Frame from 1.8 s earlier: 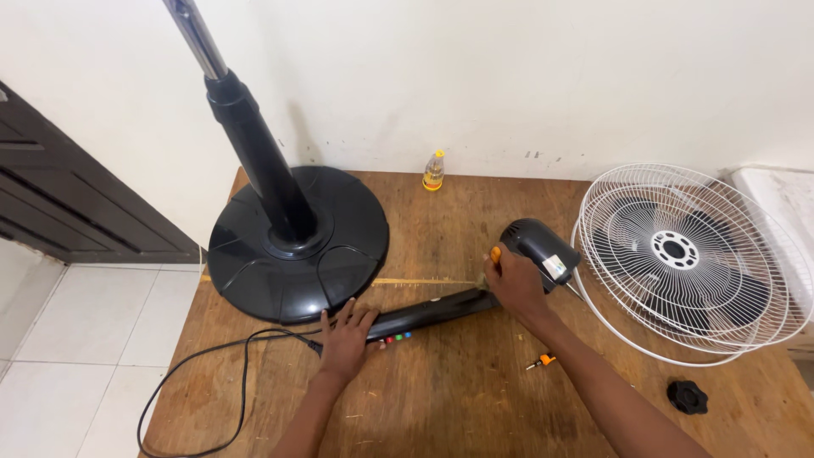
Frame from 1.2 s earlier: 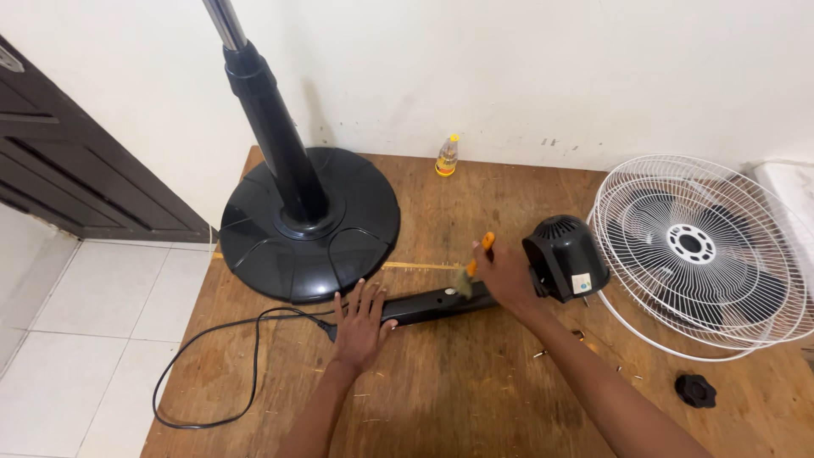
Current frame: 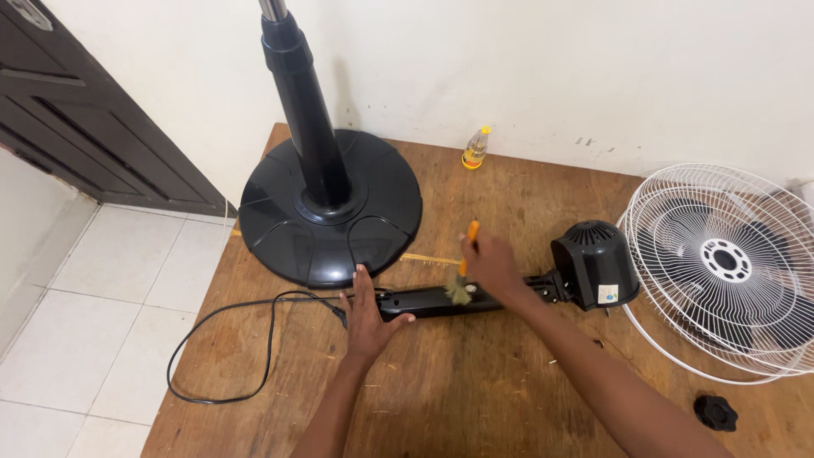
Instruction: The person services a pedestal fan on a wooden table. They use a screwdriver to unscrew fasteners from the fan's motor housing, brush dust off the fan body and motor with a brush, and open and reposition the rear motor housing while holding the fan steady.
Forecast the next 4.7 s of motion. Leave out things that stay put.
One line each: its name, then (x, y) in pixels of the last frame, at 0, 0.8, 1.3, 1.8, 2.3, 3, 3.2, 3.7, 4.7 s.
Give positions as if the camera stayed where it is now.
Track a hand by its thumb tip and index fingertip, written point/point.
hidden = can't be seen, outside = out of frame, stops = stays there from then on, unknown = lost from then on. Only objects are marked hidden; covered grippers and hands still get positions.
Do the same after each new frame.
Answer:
black fan motor and control column: (493, 295) (495, 295) (494, 295) (493, 293) (491, 291) (485, 291) (487, 286) (486, 274) (484, 272)
orange-handled brush: (464, 263) (404, 284) (398, 263) (401, 264) (407, 269) (503, 261) (563, 261) (565, 273) (556, 274)
left hand: (415, 317)/(361, 267) (417, 318)/(349, 268) (414, 318)/(348, 267) (413, 317)/(352, 265) (409, 315)/(356, 262) (414, 304)/(439, 283) (414, 293)/(435, 280) (417, 280)/(425, 275) (418, 299)/(427, 259)
right hand: (461, 237)/(476, 251) (405, 257)/(414, 266) (405, 246)/(410, 256) (406, 245)/(415, 256) (413, 252)/(414, 264) (504, 250)/(513, 257) (561, 260)/(569, 262) (563, 268)/(569, 271) (563, 269)/(564, 272)

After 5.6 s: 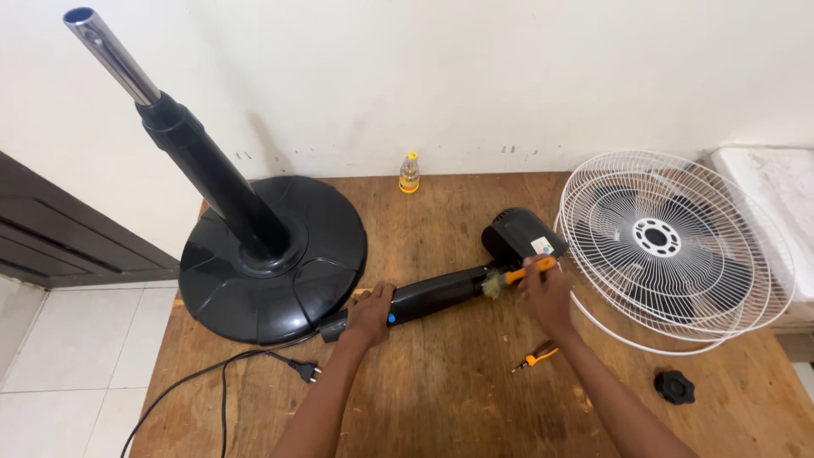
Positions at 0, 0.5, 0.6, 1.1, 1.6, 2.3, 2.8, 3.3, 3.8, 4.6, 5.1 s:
black fan motor and control column: (450, 288) (448, 284) (445, 283) (460, 282) (450, 285) (434, 287) (454, 279) (450, 280) (451, 282) (438, 284) (426, 287)
orange-handled brush: (519, 274) (451, 294) (445, 295) (416, 299) (388, 303) (430, 290) (421, 306) (461, 309) (496, 310) (593, 329) (576, 329)
left hand: (382, 326)/(392, 292) (386, 330)/(394, 291) (389, 321)/(394, 286) (368, 292)/(380, 289) (339, 318)/(340, 308) (343, 312)/(344, 306) (373, 303)/(357, 295) (391, 332)/(373, 293) (372, 334)/(367, 295) (388, 315)/(359, 290) (379, 318)/(349, 292)
right hand: (524, 262)/(522, 267) (462, 278)/(458, 280) (452, 282)/(449, 285) (421, 289)/(416, 290) (388, 293)/(393, 298) (433, 272)/(443, 279) (426, 297)/(426, 293) (465, 304)/(463, 297) (492, 309)/(490, 300) (609, 316)/(595, 320) (593, 328)/(588, 330)

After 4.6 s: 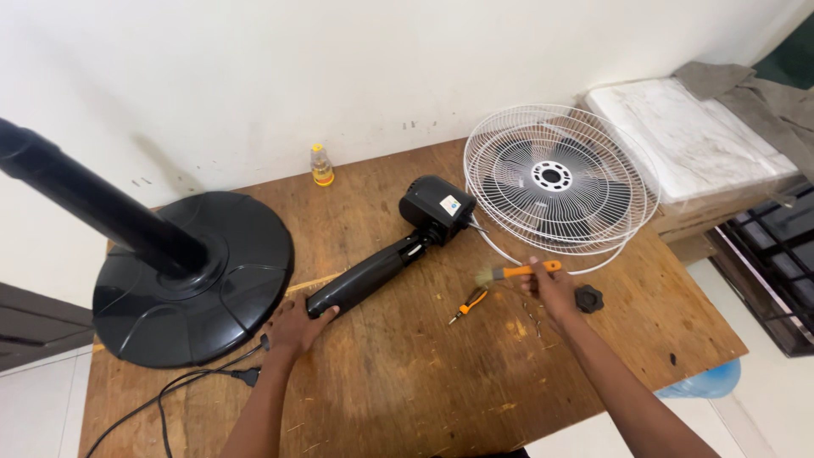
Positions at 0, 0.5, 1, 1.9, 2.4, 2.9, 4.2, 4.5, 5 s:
black fan motor and control column: (379, 268) (369, 274) (361, 284) (360, 286) (368, 302) (360, 313) (349, 304) stops
orange-handled brush: (518, 271) (506, 276) (501, 281) stops
orange and black screwdriver: (468, 304) (468, 304) (468, 304) (527, 265) (504, 250) (490, 252) (532, 291) (526, 296) (521, 291)
left hand: (336, 310)/(304, 294) (328, 315)/(295, 298) (390, 295)/(363, 259) (431, 251)/(395, 272) (430, 283)/(417, 276) (422, 301)/(394, 275) (413, 274)/(389, 275) (412, 277)/(388, 272) (414, 274)/(390, 267)
right hand: (534, 258)/(525, 265) (526, 273)/(523, 276) (476, 318)/(464, 298) (520, 270)/(515, 268) (467, 256)/(464, 244) (457, 263)/(471, 273) (519, 300)/(516, 302) (512, 307)/(514, 304) (508, 306)/(510, 302)

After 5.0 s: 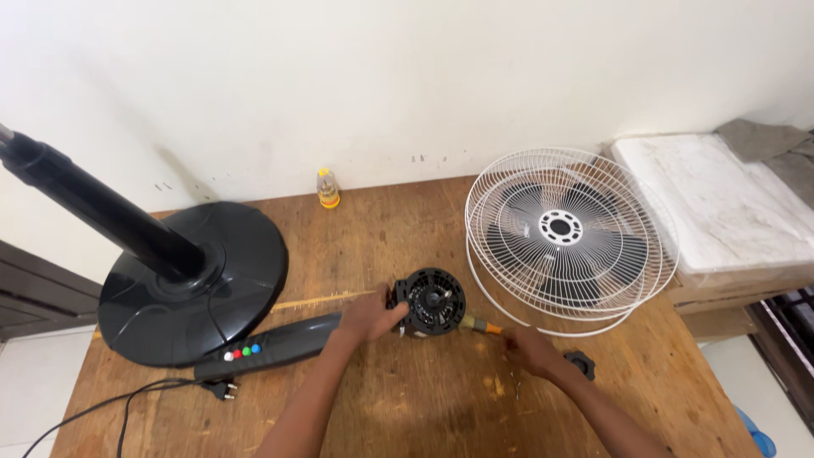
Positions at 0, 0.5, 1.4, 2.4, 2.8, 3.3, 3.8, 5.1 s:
black fan motor and control column: (337, 332) (337, 338) (340, 343) (344, 346) (346, 349) (348, 347) (341, 342) (347, 339)
orange and black screwdriver: (510, 343) (477, 280) (457, 291) (485, 301) (493, 308) (482, 302) (478, 294) (479, 295)
left hand: (406, 307)/(386, 295) (409, 313)/(386, 299) (415, 321)/(390, 313) (421, 332)/(404, 318) (423, 358)/(390, 351) (404, 338)/(398, 340) (398, 334)/(394, 333) (418, 331)/(389, 334)
right hand: (505, 353)/(508, 349) (448, 292)/(455, 289) (437, 307)/(441, 302) (461, 298)/(460, 299) (470, 303)/(468, 303) (458, 297)/(455, 300) (458, 291)/(449, 296) (458, 287)/(456, 292)

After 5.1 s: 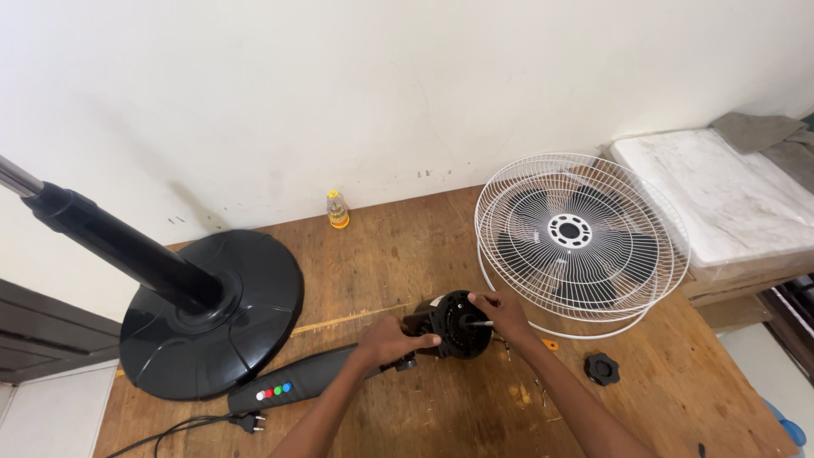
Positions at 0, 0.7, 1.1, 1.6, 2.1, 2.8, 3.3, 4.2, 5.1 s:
orange and black screwdriver: (493, 303) (492, 309) (480, 307) (485, 310) (494, 312) (503, 280) (469, 289) (469, 291) (505, 274)
left hand: (437, 344)/(407, 349) (417, 378)/(408, 343) (417, 378)/(402, 346) (415, 361)/(410, 349) (409, 351)/(405, 352) stops
right hand: (472, 297)/(470, 302) (469, 302)/(482, 329) (452, 301)/(472, 324) (456, 304)/(480, 327) (466, 305)/(490, 328) (496, 277)/(495, 259) (467, 292)/(469, 282) (469, 294)/(466, 281) (499, 283)/(495, 280)

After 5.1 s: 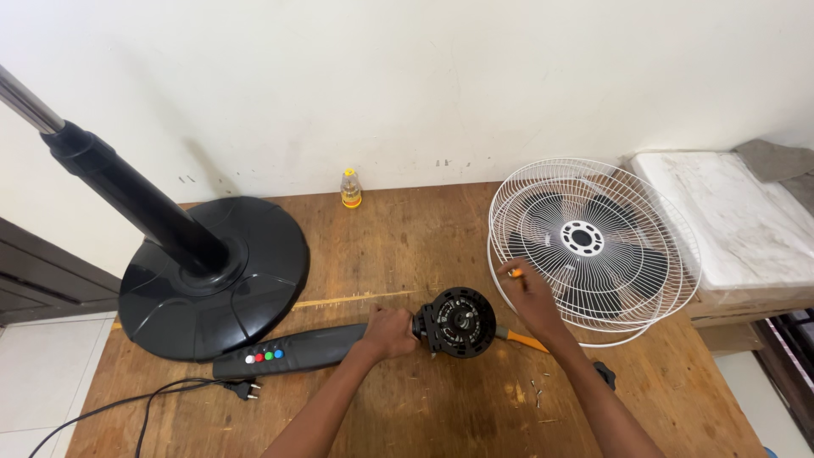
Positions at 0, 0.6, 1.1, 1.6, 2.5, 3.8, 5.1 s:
orange and black screwdriver: (511, 274) (495, 313) (522, 283) (484, 287) stops
right hand: (504, 281)/(500, 278) (477, 309)/(484, 313) (507, 281)/(507, 266) (482, 291)/(480, 280) (479, 291)/(477, 281) stops

